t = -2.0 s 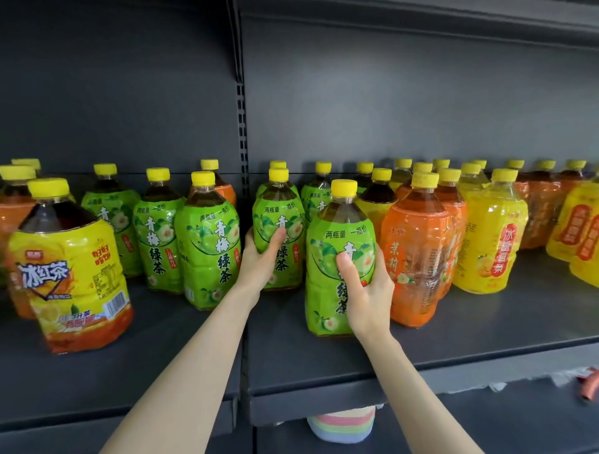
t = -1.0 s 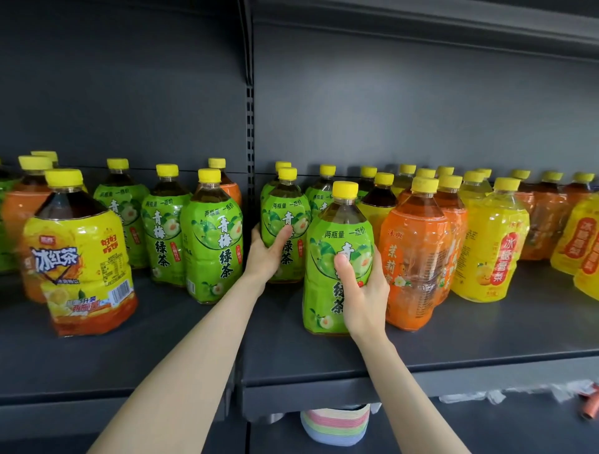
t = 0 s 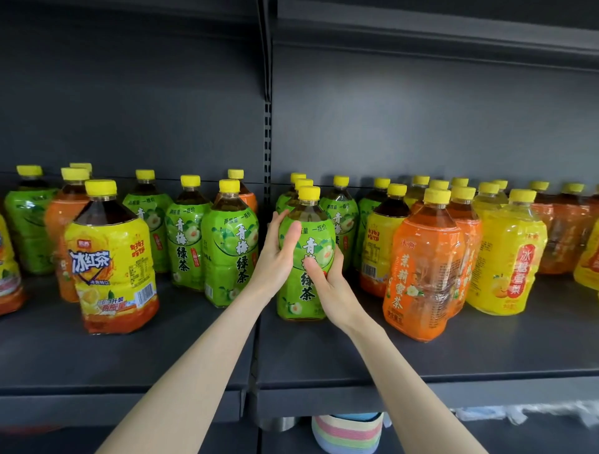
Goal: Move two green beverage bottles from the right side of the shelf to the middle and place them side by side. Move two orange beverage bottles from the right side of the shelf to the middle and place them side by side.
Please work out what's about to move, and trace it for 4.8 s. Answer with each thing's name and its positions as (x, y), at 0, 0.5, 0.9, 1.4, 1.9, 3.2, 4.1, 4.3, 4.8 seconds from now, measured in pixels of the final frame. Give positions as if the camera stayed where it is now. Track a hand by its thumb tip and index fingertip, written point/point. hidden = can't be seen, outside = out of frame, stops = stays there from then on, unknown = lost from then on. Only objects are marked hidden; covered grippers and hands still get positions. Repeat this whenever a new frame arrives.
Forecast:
orange jasmine tea bottle: (424, 269) (424, 269) (424, 269) (424, 269) (424, 269) (430, 282) outside outside outside
orange jasmine tea bottle: (470, 245) (470, 245) (470, 245) (470, 245) (470, 245) (498, 280) outside outside outside
left hand: (300, 217)/(290, 203) (296, 216)/(285, 205) (294, 220)/(284, 208) (292, 234)/(292, 235) (440, 252)/(421, 244) (471, 281)/(407, 259) outside outside outside/(569, 237)
right hand: (306, 257)/(327, 235) (302, 257)/(327, 232) (300, 255)/(326, 231) (338, 268)/(341, 253) (490, 267)/(479, 262) (509, 277)/(506, 259) outside outside outside

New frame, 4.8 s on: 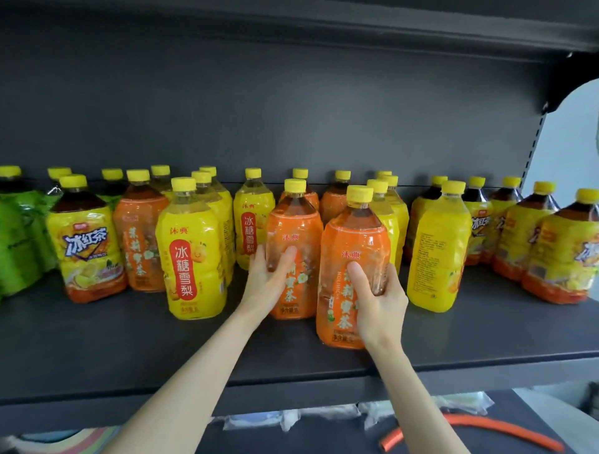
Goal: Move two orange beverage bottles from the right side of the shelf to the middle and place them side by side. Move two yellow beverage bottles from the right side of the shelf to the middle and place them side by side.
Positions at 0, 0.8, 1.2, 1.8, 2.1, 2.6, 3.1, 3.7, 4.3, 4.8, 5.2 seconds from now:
orange jasmine tea bottle: (294, 253) (305, 236) (304, 233) (304, 233) (298, 202) stops
orange jasmine tea bottle: (354, 271) (358, 269) (359, 269) (359, 270) (337, 271) (308, 257) (309, 249) stops
yellow pear drink bottle: (386, 223) (386, 223) (386, 223) (386, 223) (386, 223) (386, 223) (386, 223) (386, 223) (386, 223) (378, 244) (376, 248)
left hand: (300, 244)/(278, 229) (305, 232)/(283, 222) (303, 230)/(283, 221) (303, 232)/(281, 227) (283, 224)/(283, 218) (296, 219)/(286, 211) (293, 223)/(285, 206) (295, 223)/(292, 208) (295, 264)/(287, 257) (406, 261)/(364, 229) (409, 260)/(356, 226)
right hand: (352, 266)/(364, 250) (355, 265)/(370, 252) (356, 266)/(370, 252) (355, 266)/(372, 251) (333, 268)/(356, 254) (307, 259)/(327, 245) (311, 267)/(327, 242) (312, 265)/(330, 240) (351, 270)/(351, 260) (453, 258)/(458, 244) (450, 259)/(447, 241)

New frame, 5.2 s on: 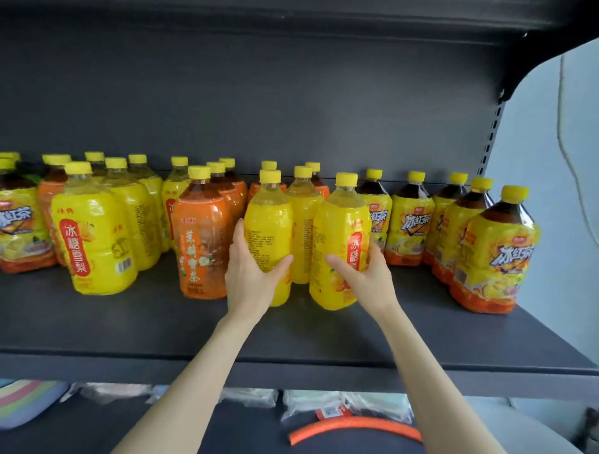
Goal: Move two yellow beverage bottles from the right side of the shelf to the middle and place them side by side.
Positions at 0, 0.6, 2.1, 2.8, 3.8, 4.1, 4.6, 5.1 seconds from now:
yellow pear drink bottle: (269, 239) (274, 257) (114, 251) (151, 229) (140, 181) stops
yellow pear drink bottle: (340, 245) (341, 261) (174, 265) (172, 266) (124, 247) (137, 241) (146, 235) (146, 234)
left hand: (292, 253)/(240, 215) (291, 260)/(257, 236) (107, 260)/(95, 189) (143, 232)/(137, 178) (98, 233)/(103, 181) (113, 229)/(115, 177) (122, 227)/(124, 184) (124, 228)/(123, 183)
right hand: (325, 253)/(353, 236) (332, 251)/(346, 244) (148, 256)/(186, 247) (146, 257)/(181, 245) (109, 282)/(144, 250) (123, 277)/(168, 244) (134, 265)/(174, 237) (129, 264)/(169, 228)

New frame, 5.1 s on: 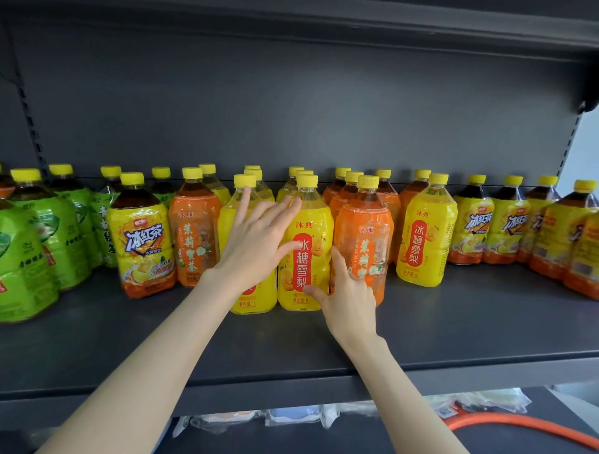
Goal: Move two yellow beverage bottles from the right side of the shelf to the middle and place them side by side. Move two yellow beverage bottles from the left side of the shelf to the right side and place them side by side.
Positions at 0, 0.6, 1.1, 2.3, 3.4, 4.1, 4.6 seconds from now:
yellow-label iced tea bottle: (141, 239) (141, 239) (141, 239) (130, 239) outside outside outside
left hand: (302, 241)/(295, 196) (307, 237)/(300, 195) (238, 245)/(236, 237) (128, 225)/(106, 192) outside outside outside
right hand: (303, 278)/(334, 239) (310, 277)/(334, 240) (293, 252)/(293, 245) (161, 207)/(205, 183) outside outside outside

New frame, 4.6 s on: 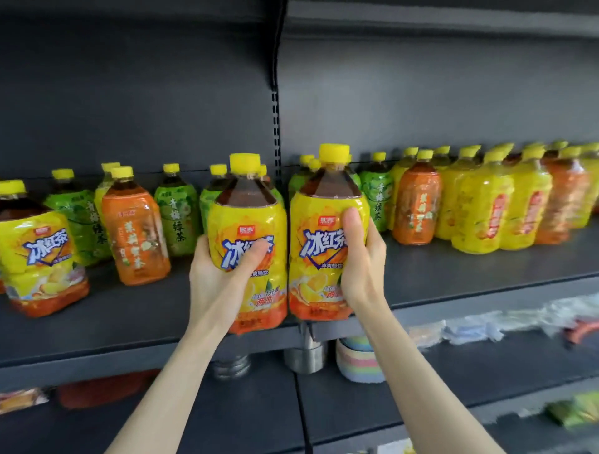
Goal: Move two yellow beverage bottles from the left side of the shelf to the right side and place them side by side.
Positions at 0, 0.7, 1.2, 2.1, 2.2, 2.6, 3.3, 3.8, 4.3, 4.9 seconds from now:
yellow-label iced tea bottle: (328, 239) outside outside outside outside outside outside outside outside outside
yellow-label iced tea bottle: (247, 251) outside outside outside outside outside outside outside outside outside
left hand: (264, 244)/(241, 226) outside outside outside outside outside outside outside outside outside
right hand: (346, 208)/(332, 211) outside outside outside outside outside outside outside outside outside

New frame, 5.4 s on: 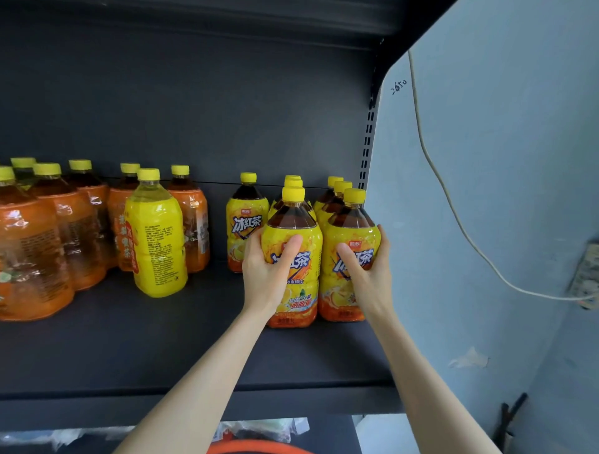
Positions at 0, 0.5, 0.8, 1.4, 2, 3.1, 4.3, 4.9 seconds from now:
left hand: (299, 233)/(281, 224) (297, 230)/(281, 223) (301, 230)/(278, 224) (212, 244)/(213, 235) outside outside outside outside
right hand: (335, 245)/(373, 225) (339, 246)/(368, 226) (337, 245)/(369, 226) (315, 248)/(321, 234) outside outside outside outside

